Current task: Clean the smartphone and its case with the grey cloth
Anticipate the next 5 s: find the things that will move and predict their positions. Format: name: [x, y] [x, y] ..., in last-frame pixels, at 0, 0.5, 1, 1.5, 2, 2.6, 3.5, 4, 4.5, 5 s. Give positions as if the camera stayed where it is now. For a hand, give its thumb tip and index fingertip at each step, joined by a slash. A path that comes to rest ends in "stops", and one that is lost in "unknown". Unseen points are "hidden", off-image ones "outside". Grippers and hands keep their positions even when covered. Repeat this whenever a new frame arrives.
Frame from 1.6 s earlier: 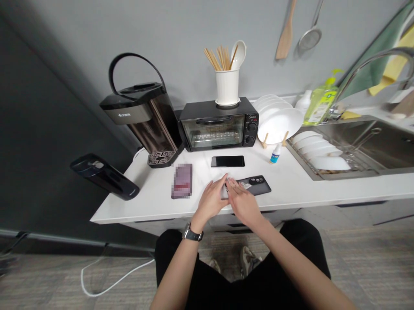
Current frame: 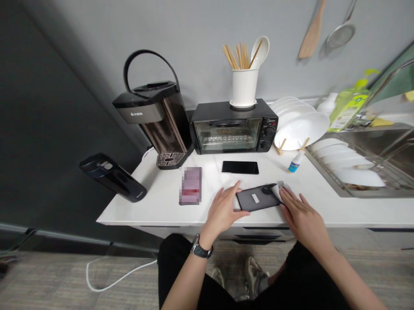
grey cloth: [279, 190] [257, 197] [263, 192] [276, 197] [248, 203] [241, 195] [244, 187] [268, 191] [264, 200] [246, 188]
left hand: [249, 214]/[242, 180] [248, 214]/[241, 180] [249, 213]/[242, 179] [247, 213]/[242, 181] [241, 210]/[240, 180] [238, 208]/[240, 182] [236, 205]/[237, 180] [247, 211]/[242, 181] [244, 210]/[241, 180] [233, 204]/[240, 181]
right hand: [282, 206]/[278, 190] [253, 219]/[241, 202] [260, 204]/[251, 188] [277, 205]/[272, 189] [249, 214]/[243, 197] [240, 210]/[237, 193] [242, 195]/[242, 182] [272, 193]/[265, 181] [261, 210]/[260, 192] [235, 200]/[236, 184]

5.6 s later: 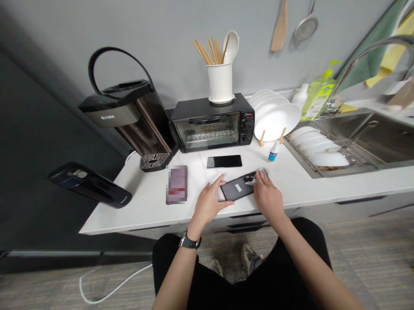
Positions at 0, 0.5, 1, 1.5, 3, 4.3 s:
grey cloth: [258, 178] [230, 190] [233, 178] [230, 194] [241, 189] [278, 186]
left hand: [232, 202]/[225, 174] [227, 201]/[223, 174] [225, 199]/[225, 174] [227, 202]/[220, 172] [229, 201]/[226, 175] [223, 189]/[226, 186]
right hand: [256, 183]/[255, 171] [233, 203]/[229, 186] [226, 187]/[225, 175] [235, 208]/[231, 190] [243, 198]/[236, 183] [285, 188]/[278, 187]

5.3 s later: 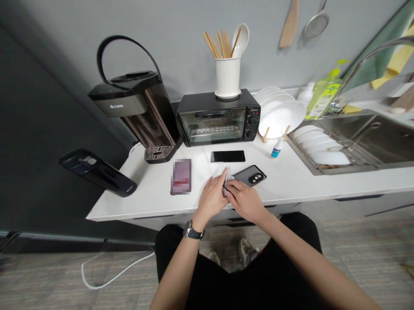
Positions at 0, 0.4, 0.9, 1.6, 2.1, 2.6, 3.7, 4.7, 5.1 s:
grey cloth: [229, 183] [255, 176] [240, 184] [251, 181] [237, 187] [231, 186] [235, 183] [260, 172] [253, 173]
right hand: [230, 192]/[225, 190] [253, 187]/[252, 177] [238, 197]/[238, 185] [251, 194]/[251, 181] [232, 204]/[233, 188] [225, 201]/[226, 188] [231, 199]/[230, 187] [248, 185]/[246, 176] [245, 185]/[243, 178]

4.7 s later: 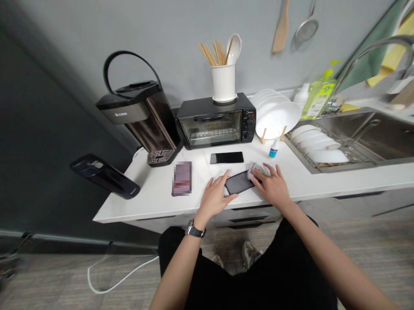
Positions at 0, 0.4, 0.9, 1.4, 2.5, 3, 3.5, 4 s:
black-rimmed translucent phone case: [245, 181] [245, 181] [243, 181] [246, 179] [240, 159] stops
grey smartphone with black screen: [227, 158] [227, 158] [227, 158] [226, 158] [237, 174] [245, 180] [246, 180] [240, 181]
grey cloth: [257, 171] [250, 172] [249, 176] [245, 196] hidden [267, 178] [270, 184] [260, 174]
left hand: [236, 195]/[229, 170] [235, 194]/[229, 170] [239, 199]/[234, 172] [231, 164]/[226, 154] [231, 186]/[237, 176] [243, 190]/[241, 187] [239, 197]/[232, 174] [237, 202]/[231, 177]
right hand: [245, 184]/[244, 176] [243, 184]/[241, 178] [253, 174]/[249, 174] [247, 190]/[241, 186] unknown

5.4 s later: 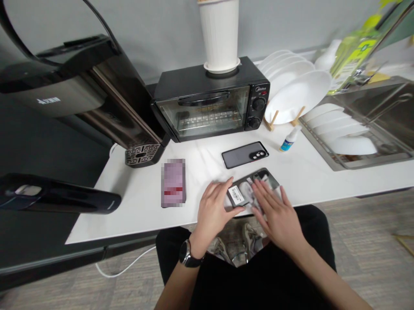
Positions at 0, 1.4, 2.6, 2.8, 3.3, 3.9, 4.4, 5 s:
grey cloth: [254, 192] [258, 186] [246, 197] [263, 178] [245, 196] [249, 196] [236, 195] [239, 199]
left hand: [240, 207]/[234, 178] [241, 208]/[232, 179] [235, 204]/[233, 180] [239, 204]/[233, 179] [234, 202]/[230, 176] [238, 205]/[230, 176] stops
right hand: [253, 207]/[252, 184] [261, 199]/[262, 177] [243, 219]/[245, 190] [259, 191]/[267, 167] [242, 213]/[242, 186] [249, 211]/[249, 184] [232, 223]/[231, 193] [236, 221]/[235, 193]

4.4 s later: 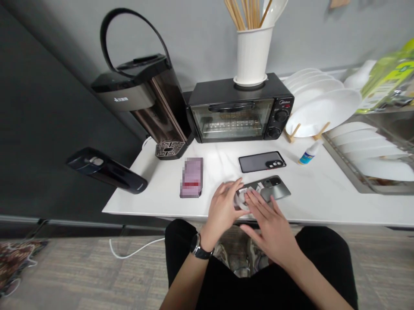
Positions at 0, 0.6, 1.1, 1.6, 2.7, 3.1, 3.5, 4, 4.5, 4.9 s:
grey cloth: [249, 197] [251, 201] [244, 197] [242, 196] [251, 187] [267, 184] [248, 195] [245, 194] [247, 193] [261, 188]
right hand: [241, 223]/[244, 194] [246, 222]/[248, 195] [235, 223]/[238, 194] [232, 220]/[236, 190] [243, 204]/[249, 178] [263, 197]/[267, 175] [242, 221]/[244, 197] [230, 226]/[236, 193] [231, 221]/[238, 190] [249, 200]/[258, 177]

